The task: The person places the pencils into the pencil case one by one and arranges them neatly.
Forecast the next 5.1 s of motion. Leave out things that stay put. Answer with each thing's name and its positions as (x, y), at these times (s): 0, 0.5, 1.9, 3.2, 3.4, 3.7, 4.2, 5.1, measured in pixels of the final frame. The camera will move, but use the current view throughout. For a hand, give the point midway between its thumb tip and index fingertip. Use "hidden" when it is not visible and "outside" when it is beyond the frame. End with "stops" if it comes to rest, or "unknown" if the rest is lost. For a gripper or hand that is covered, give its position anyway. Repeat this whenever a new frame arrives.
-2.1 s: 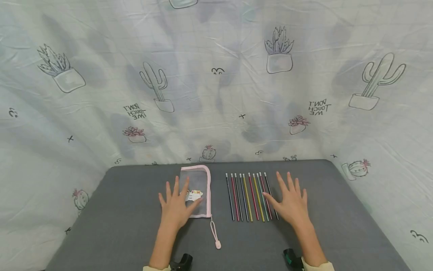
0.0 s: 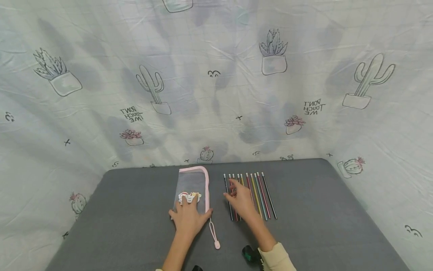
dark blue striped pencil: (228, 197) (227, 197) (223, 198) (220, 193) (217, 191) (214, 190) (209, 188) (204, 189)
right hand: (225, 188) (222, 190) (220, 195) (217, 189) (215, 187) (211, 185) (207, 183) (201, 185)

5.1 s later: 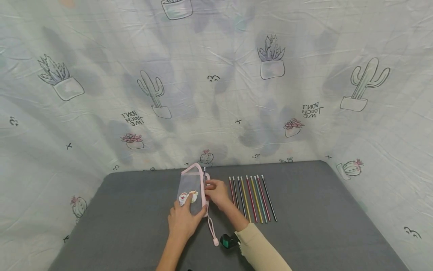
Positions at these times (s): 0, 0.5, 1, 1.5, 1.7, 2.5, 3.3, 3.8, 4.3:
dark blue striped pencil: (204, 192) (197, 191) (189, 192) stops
red striped pencil: (233, 199) (233, 199) (233, 199) (233, 199) (233, 199) (233, 201) (227, 201) (225, 202) (223, 202)
right hand: (201, 188) (200, 188) (206, 187) (215, 186) (219, 185) (226, 189) (222, 196) stops

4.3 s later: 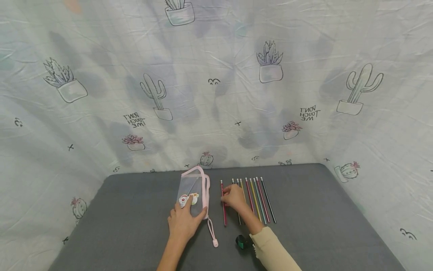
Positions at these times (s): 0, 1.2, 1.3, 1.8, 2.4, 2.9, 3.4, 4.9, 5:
red striped pencil: (223, 203) (219, 198) (217, 197) (213, 194) (211, 192) (205, 193) (198, 193) (191, 193) (191, 193)
right hand: (221, 197) (216, 190) (215, 189) (210, 186) (210, 183) (205, 187) (201, 187) (221, 185) (223, 185)

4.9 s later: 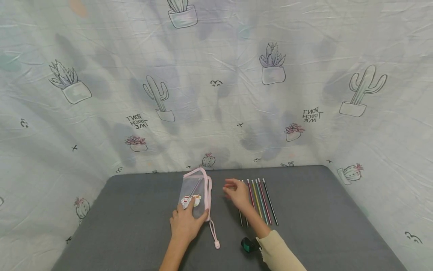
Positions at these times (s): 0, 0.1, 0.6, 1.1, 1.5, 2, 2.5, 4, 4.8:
black striped pencil: (238, 203) (238, 203) (238, 203) (237, 204) (234, 204) (233, 204) (232, 204) (225, 199) (215, 196)
right hand: (223, 186) (224, 186) (230, 188) (231, 193) (229, 195) (230, 196) (230, 196) (222, 192) (213, 188)

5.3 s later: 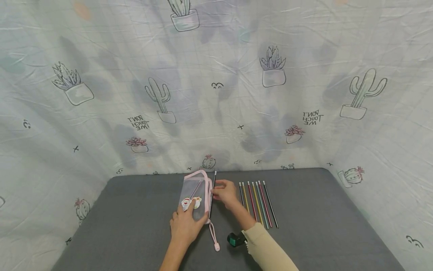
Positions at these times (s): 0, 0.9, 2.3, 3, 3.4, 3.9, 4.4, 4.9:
right hand: (211, 188) (205, 190) (219, 187) (237, 188) (238, 193) (236, 197) (232, 200) (232, 201)

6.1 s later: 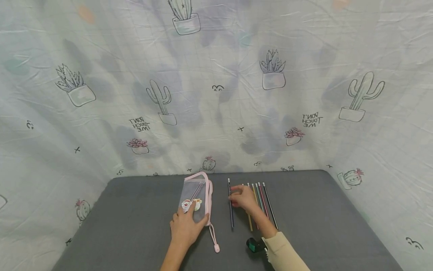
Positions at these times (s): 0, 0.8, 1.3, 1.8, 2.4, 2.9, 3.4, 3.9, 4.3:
dark blue striped pencil: (231, 205) (221, 204) (218, 203) (213, 202) (212, 200) (207, 199) (203, 198) (198, 197) hidden
right hand: (228, 196) (219, 194) (215, 194) (211, 193) (211, 190) (208, 192) (206, 193) (206, 192) (211, 192)

